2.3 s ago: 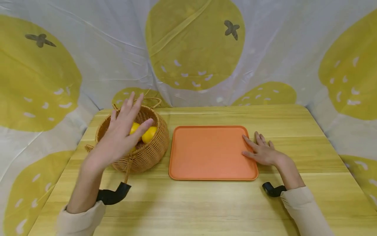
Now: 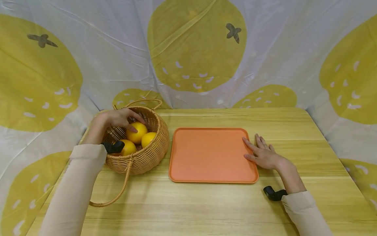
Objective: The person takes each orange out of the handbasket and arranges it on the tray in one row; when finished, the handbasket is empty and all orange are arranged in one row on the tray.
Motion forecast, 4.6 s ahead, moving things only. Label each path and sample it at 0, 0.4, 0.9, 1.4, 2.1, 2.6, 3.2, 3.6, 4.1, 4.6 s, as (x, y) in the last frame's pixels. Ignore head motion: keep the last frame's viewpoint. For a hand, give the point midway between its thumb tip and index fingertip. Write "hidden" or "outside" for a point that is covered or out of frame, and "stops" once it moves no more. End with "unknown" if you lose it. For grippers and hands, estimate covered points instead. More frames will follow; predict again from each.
orange: (137, 132) (137, 132) (136, 133) (137, 133) (134, 121) (158, 111) (194, 135) (192, 136) (190, 134) (189, 134)
left hand: (137, 128) (137, 128) (138, 130) (139, 130) (136, 117) (157, 106) (194, 131) (192, 134) (191, 129) (189, 127)

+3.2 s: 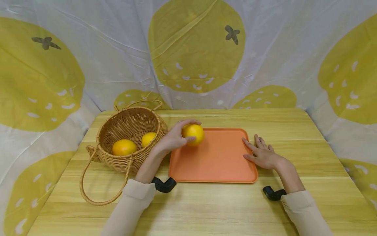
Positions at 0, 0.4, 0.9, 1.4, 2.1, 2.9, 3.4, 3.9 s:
left hand: (193, 131) (192, 134) (191, 129) (189, 127) (188, 126) (189, 126) stops

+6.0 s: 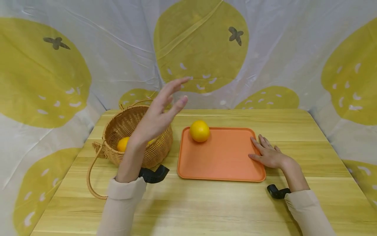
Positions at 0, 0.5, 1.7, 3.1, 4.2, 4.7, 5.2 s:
left hand: (184, 89) (151, 60) (149, 127) (151, 134) (150, 137) (149, 140) (149, 140)

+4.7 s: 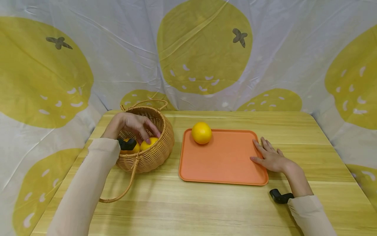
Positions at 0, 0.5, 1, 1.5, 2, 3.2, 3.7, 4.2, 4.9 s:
orange: (149, 144) (149, 144) (149, 144) (150, 137) (151, 134) (151, 132) (150, 129) (154, 106) (211, 131)
left hand: (150, 141) (150, 141) (152, 140) (151, 132) (151, 131) (152, 129) (153, 123) (155, 101) (213, 123)

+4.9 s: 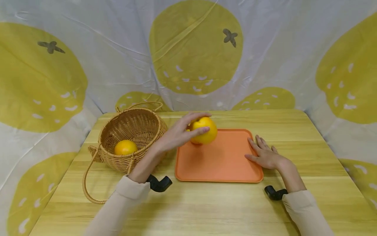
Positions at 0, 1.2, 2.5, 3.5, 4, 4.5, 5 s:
orange: (204, 130) (217, 136) (214, 133) stops
left hand: (206, 122) (220, 128) (215, 131) (212, 129) (214, 130) stops

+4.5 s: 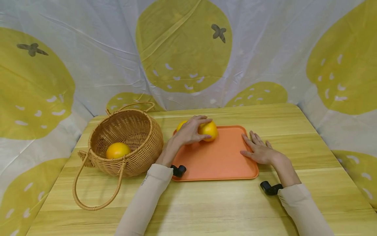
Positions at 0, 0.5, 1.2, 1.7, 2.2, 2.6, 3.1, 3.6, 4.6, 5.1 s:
left hand: (208, 129) (209, 129) (212, 129) (207, 132) (210, 131) (210, 131) (211, 131) (205, 124) (127, 116) (120, 138)

